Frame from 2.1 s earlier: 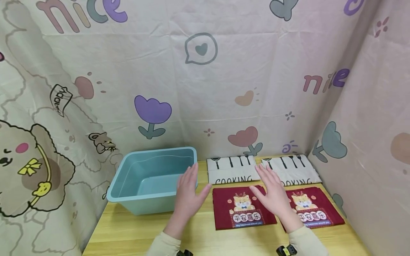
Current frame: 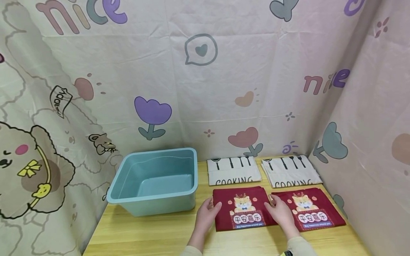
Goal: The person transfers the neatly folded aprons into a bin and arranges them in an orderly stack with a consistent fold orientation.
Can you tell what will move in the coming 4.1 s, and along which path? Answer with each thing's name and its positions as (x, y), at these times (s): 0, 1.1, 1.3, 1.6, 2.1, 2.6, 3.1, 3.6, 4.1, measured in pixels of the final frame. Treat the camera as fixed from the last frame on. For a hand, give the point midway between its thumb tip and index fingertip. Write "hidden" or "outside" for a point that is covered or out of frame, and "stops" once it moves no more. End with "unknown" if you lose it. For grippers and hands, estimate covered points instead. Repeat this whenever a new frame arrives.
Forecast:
folded red apron with cartoon print: (243, 208) (243, 209) (243, 209) (243, 209) (244, 210) (243, 209) (245, 204) (248, 199) (250, 194)
left hand: (211, 201) (210, 205) (210, 206) (210, 206) (212, 209) (211, 208) (212, 202) (213, 197) (213, 192)
right hand: (267, 202) (266, 202) (267, 203) (267, 203) (267, 203) (267, 203) (270, 199) (273, 195) (277, 190)

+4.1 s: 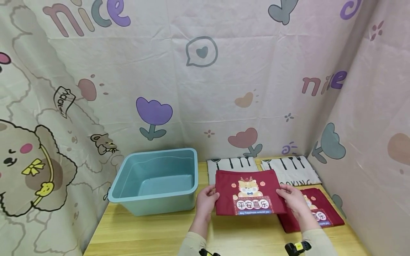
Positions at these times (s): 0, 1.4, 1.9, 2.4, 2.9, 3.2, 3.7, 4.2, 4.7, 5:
folded red apron with cartoon print: (249, 193) (242, 183) (235, 182) (226, 181) (214, 182) (207, 183) (198, 183) (189, 182) (181, 181) (178, 179)
left hand: (213, 191) (204, 180) (196, 179) (186, 178) (174, 179) (167, 180) (157, 182) (146, 182) (138, 180) (136, 179)
right hand: (276, 190) (270, 181) (263, 180) (253, 178) (241, 178) (234, 178) (224, 178) (215, 176) (207, 173) (203, 171)

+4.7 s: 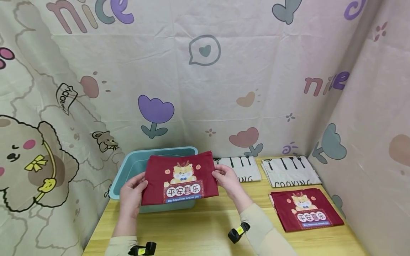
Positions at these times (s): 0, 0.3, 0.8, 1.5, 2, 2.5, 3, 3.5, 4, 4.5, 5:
folded red apron with cartoon print: (183, 179) (179, 177) (173, 175) (164, 169) (162, 167) (160, 169) (160, 169) (161, 169) (169, 185) stops
left hand: (139, 178) (137, 176) (132, 175) (122, 170) (120, 168) (119, 168) (120, 169) (120, 168) (120, 171) (126, 172) (133, 173)
right hand: (208, 171) (205, 170) (197, 166) (188, 159) (184, 157) (182, 160) (182, 160) (182, 160) (188, 160) (189, 160) (195, 167)

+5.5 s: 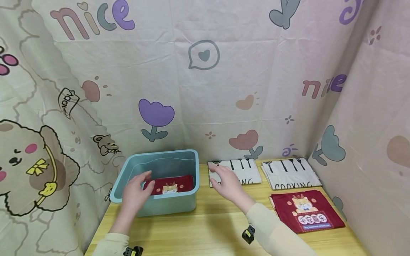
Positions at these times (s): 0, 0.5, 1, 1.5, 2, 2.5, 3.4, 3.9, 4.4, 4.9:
left hand: (146, 178) (163, 180) (181, 184) (196, 184) (210, 188) (223, 190) (226, 191) (230, 196) (234, 198) (235, 200)
right hand: (206, 174) (216, 176) (229, 178) (240, 182) (252, 183) (267, 188) (286, 191) (295, 197) (301, 204) (302, 212)

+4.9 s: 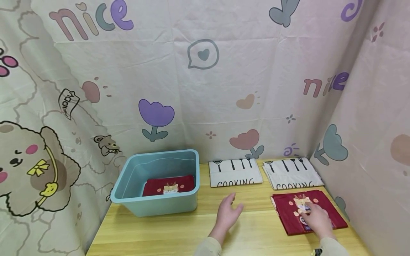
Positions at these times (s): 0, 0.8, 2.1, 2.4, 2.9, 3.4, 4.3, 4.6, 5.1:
folded red apron with cartoon print: (307, 211) (300, 212) (271, 211) (266, 213) stops
right hand: (304, 212) (295, 214) (264, 214) (259, 215) (269, 206) (286, 202) (290, 206) stops

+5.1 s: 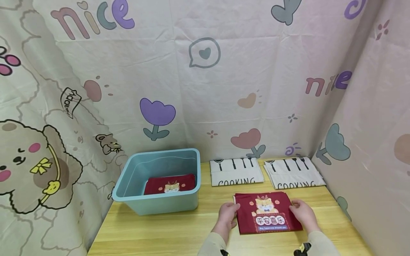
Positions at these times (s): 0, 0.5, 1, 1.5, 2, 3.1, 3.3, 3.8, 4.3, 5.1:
folded red apron with cartoon print: (267, 212) (267, 212) (265, 212) (264, 213) (261, 211) (258, 199) (258, 196) (257, 192) (257, 188) (252, 182)
left hand: (235, 207) (233, 206) (232, 207) (234, 210) (229, 208) (224, 195) (223, 193) (221, 188) (220, 183) (214, 176)
right hand: (291, 206) (291, 207) (289, 206) (285, 205) (283, 202) (283, 191) (282, 189) (282, 185) (282, 181) (279, 173)

